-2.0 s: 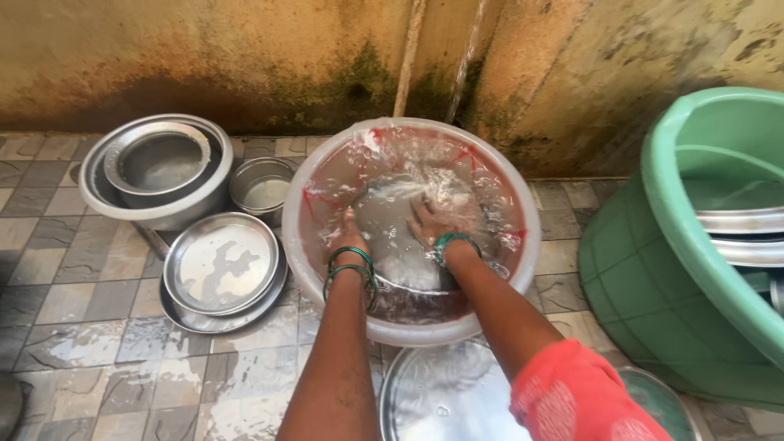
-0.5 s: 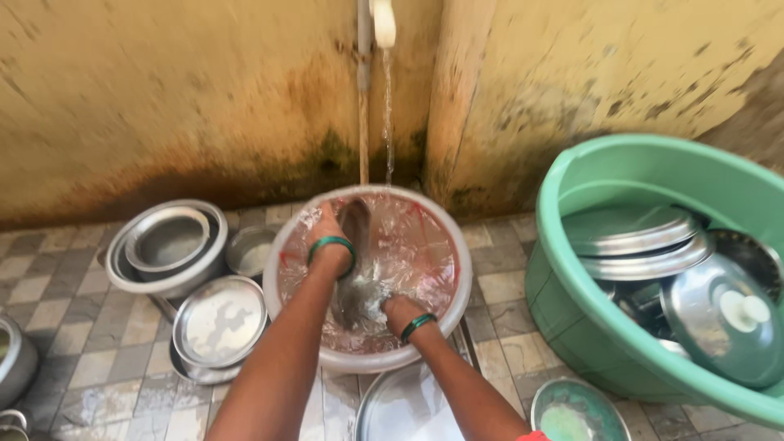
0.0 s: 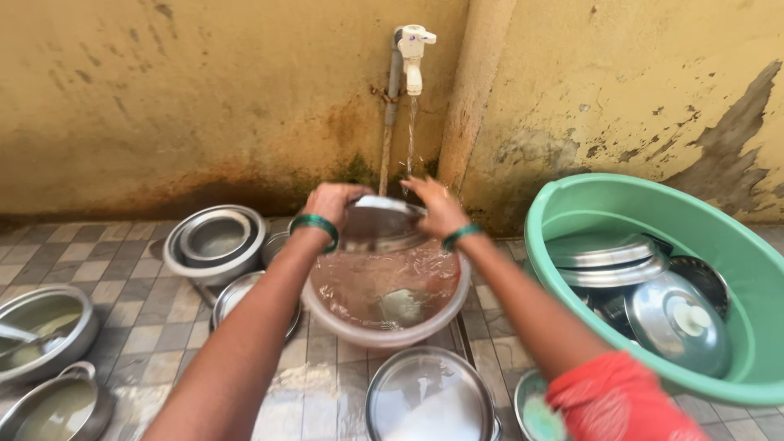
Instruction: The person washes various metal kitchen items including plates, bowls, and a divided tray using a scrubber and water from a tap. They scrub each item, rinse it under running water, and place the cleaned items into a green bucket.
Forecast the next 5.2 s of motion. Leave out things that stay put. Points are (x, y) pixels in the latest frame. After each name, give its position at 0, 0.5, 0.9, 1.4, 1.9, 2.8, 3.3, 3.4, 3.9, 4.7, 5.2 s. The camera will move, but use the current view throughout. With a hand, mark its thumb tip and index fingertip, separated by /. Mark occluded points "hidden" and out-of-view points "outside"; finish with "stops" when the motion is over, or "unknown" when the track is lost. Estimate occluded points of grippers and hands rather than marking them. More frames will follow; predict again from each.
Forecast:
large steel plate: (382, 224) (356, 282) (330, 268) (303, 244) (314, 255) (328, 266) (368, 284) (395, 296) (656, 220) (595, 260) (595, 260)
left hand: (344, 203)/(371, 188) (315, 271)/(331, 255) (299, 271)/(320, 259) (262, 239)/(281, 234) (284, 253)/(294, 250) (297, 265)/(311, 253) (338, 288)/(346, 283) (371, 301)/(376, 293) (557, 261)/(579, 232) (337, 402)/(328, 398) (271, 352)/(273, 335)
right hand: (415, 223)/(400, 179) (370, 255)/(365, 254) (351, 273)/(340, 272) (341, 245)/(322, 229) (343, 250)/(342, 255) (352, 263)/(347, 258) (403, 286)/(386, 272) (426, 291)/(409, 284) (699, 237)/(682, 227) (520, 263)/(512, 246) (410, 311)/(411, 297)

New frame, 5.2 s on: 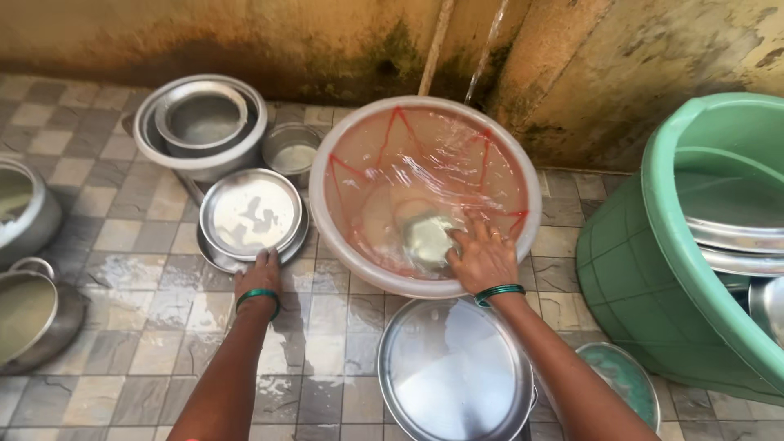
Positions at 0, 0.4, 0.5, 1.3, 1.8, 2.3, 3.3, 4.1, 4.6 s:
small steel plate: (251, 212) (265, 286) (269, 298) (247, 279) (258, 315) (209, 288) (440, 212) hidden hidden
small shallow steel plate: hidden hidden hidden (138, 401) (138, 401) (138, 401) (224, 311) (237, 306) (215, 303)
medium rimmed steel plate: (251, 245) (259, 295) (266, 307) (237, 330) stops
left hand: (272, 271)/(275, 251) (306, 305)/(309, 303) (307, 328)/(302, 303) (215, 293)/(208, 285) (262, 319)/(272, 314) (196, 274)/(170, 270) (242, 296)/(235, 288) (237, 278)/(235, 258) (212, 258)/(190, 238)
right hand: (456, 251)/(457, 231) (452, 260)/(456, 230) (451, 249)/(463, 219) (470, 209)/(474, 208) (371, 217)/(375, 193) (228, 351)/(194, 315) (425, 194)/(421, 200) (307, 237)/(294, 238) (320, 259)/(320, 247)

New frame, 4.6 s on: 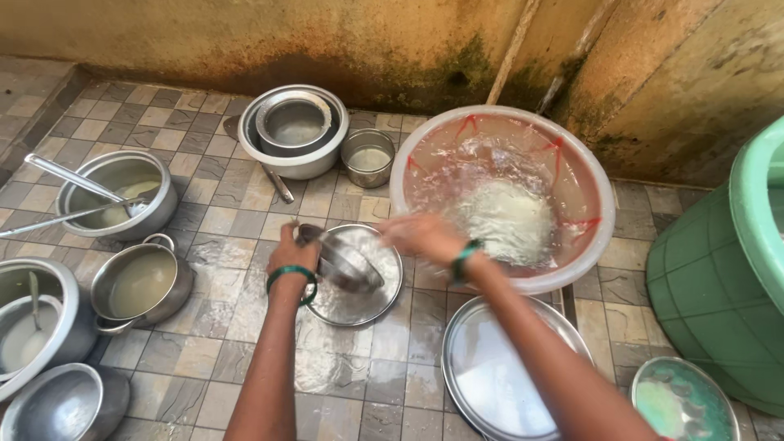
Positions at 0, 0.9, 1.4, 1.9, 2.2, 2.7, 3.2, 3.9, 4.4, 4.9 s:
small shallow steel plate: (341, 260) (515, 167) (515, 167) (515, 167) (515, 167) (521, 171) (557, 183) (557, 183) hidden hidden
medium rimmed steel plate: (350, 279) (340, 298) (258, 92) (257, 90) (262, 102) (311, 55) (475, 178) (494, 190) stops
wide flat steel plate: (517, 367) (517, 367) (517, 367) (517, 367) (517, 367) (517, 367) (517, 367) (509, 363) (497, 366) (442, 357)
divided steel tray: hidden hidden hidden hidden hidden hidden outside outside outside (466, 426)
left hand: (312, 239)/(293, 222) (351, 354)/(358, 339) (275, 91)/(276, 86) (303, 79)/(288, 67) (323, 168)/(352, 150) (337, 72)/(310, 61) (471, 257)/(477, 227) (450, 346)/(434, 341) (436, 338)/(429, 318) (386, 321)/(390, 304)
right hand: (399, 247)/(398, 238) (474, 245)/(477, 233) (398, 111)/(375, 109) (495, 170)/(490, 170) (368, 112)/(361, 115) (519, 169)/(547, 155) (487, 227)/(487, 209) (510, 209)/(514, 193) (542, 338)/(563, 328) (509, 339)/(525, 328)

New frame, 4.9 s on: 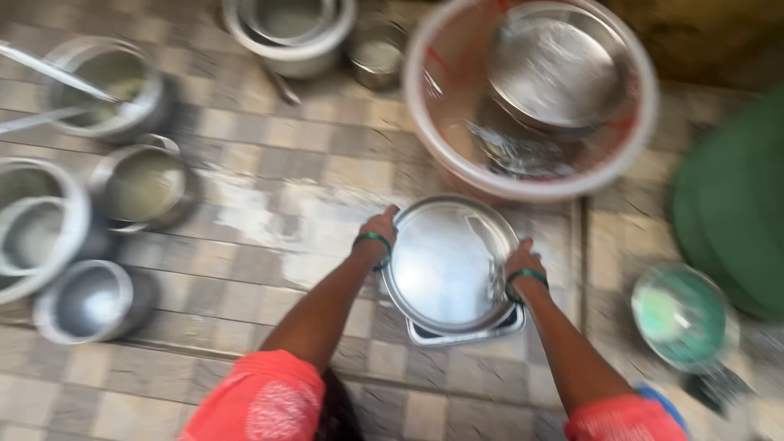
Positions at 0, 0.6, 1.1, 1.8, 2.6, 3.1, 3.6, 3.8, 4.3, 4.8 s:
wide flat steel plate: (451, 263) (265, 230) (308, 218) (306, 229) (458, 132) (515, 96) (522, 90) (525, 94) (495, 95) (495, 95)
small round steel dish: hidden hidden hidden hidden (327, 210) (327, 210) (327, 210) (335, 211) (339, 215) (343, 231)
divided steel tray: (466, 326) (366, 256) stops
left hand: (389, 227)/(394, 211) (222, 174)/(226, 160) (296, 167)/(296, 131) (320, 246)/(364, 261) unknown
right hand: (512, 248)/(529, 238) (446, 110)/(431, 107) (336, 142)/(326, 134) (448, 92)/(432, 89) (538, 96)/(603, 33) (529, 154)/(557, 121) (515, 159)/(559, 120) (520, 157)/(555, 127) (423, 165)/(412, 178) (476, 109)/(460, 110)

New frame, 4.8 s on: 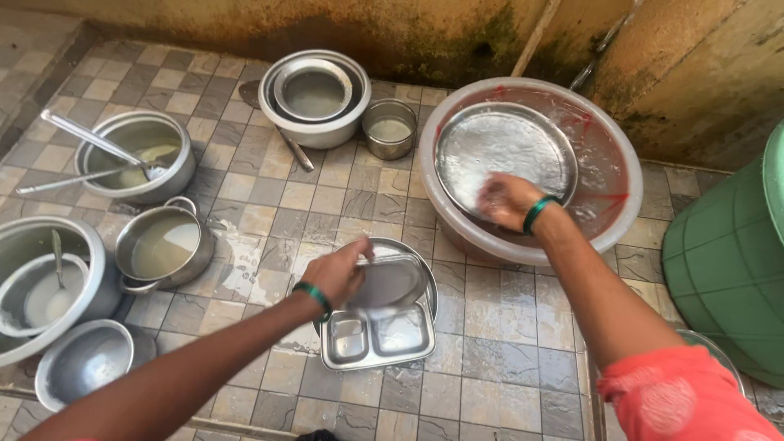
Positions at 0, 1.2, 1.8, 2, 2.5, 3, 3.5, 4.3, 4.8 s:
wide flat steel plate: (506, 163) (518, 133) (505, 176) (508, 176) (508, 176) (508, 176) (508, 176) hidden hidden
small round steel dish: (387, 282) (543, 145) (543, 145) (543, 145) (543, 145) (543, 145) hidden hidden hidden
divided steel tray: (377, 318) (350, 294) (392, 292) (373, 307) (383, 296) (391, 276) (377, 238) (551, 163) (551, 163)
deep round steel pan: (398, 269) (398, 269) (398, 269) (398, 269) (398, 269) (398, 269) (398, 269) (377, 300) (415, 364)
left hand: (361, 272)/(366, 259) (308, 292)/(303, 282) (354, 280)/(361, 275) (367, 329)/(378, 334) (377, 308)/(396, 317) (390, 285)/(414, 282) (376, 197)/(372, 191) (327, 274)/(322, 260) (360, 319)/(352, 305)
right hand: (490, 181)/(475, 182) (507, 189)/(496, 202) (524, 189)/(506, 190) (511, 197)/(494, 208) (519, 189)/(509, 189) (514, 187)/(495, 193) (425, 236)/(439, 175) (447, 293)/(442, 288) (442, 439)/(440, 432)

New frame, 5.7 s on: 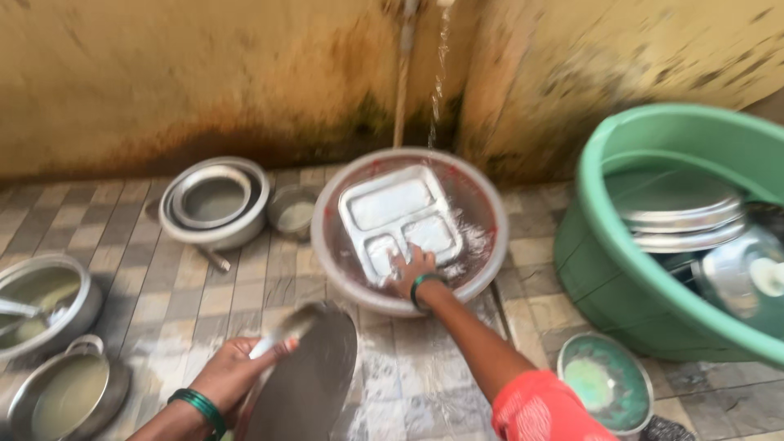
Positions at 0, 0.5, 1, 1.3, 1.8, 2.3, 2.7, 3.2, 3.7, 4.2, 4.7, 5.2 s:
divided steel tray: (399, 224) (384, 237) (384, 237) (384, 237) (384, 237) (384, 237) hidden hidden hidden hidden hidden hidden
deep round steel pan: (300, 380) (334, 369) (327, 361) (322, 360) (284, 336) (305, 292) (382, 238) (414, 240) (422, 242) (421, 237) (414, 241) (411, 251)
large pot holding a bowl and spoon: outside outside outside outside outside outside outside outside outside (129, 399) (155, 394) (155, 394)
two-handled steel pot: (66, 394) (66, 394) (66, 394) (66, 394) (66, 394) (66, 394) (66, 394) (66, 394) (66, 394) (213, 307) (226, 301) (226, 301)
left hand: (292, 340)/(290, 363) (283, 321)/(305, 342) (277, 310)/(297, 324) (333, 333)/(326, 333) (284, 396)/(310, 388) (236, 260)/(233, 230) (241, 344)/(237, 329) (10, 418)/outside (43, 425)/(39, 427) (217, 360)/(216, 360) (363, 231)/(358, 223) (341, 239)/(339, 237)
right hand: (391, 283)/(394, 255) (362, 282)/(356, 293) (369, 255)/(358, 260) (412, 231)/(403, 235) (323, 395)/(296, 349) (357, 322)/(344, 311) (403, 285)/(393, 259) (404, 275)/(411, 268) (406, 280)/(408, 272) (401, 288)/(404, 277) (405, 287)/(414, 288) (398, 281)/(408, 280)

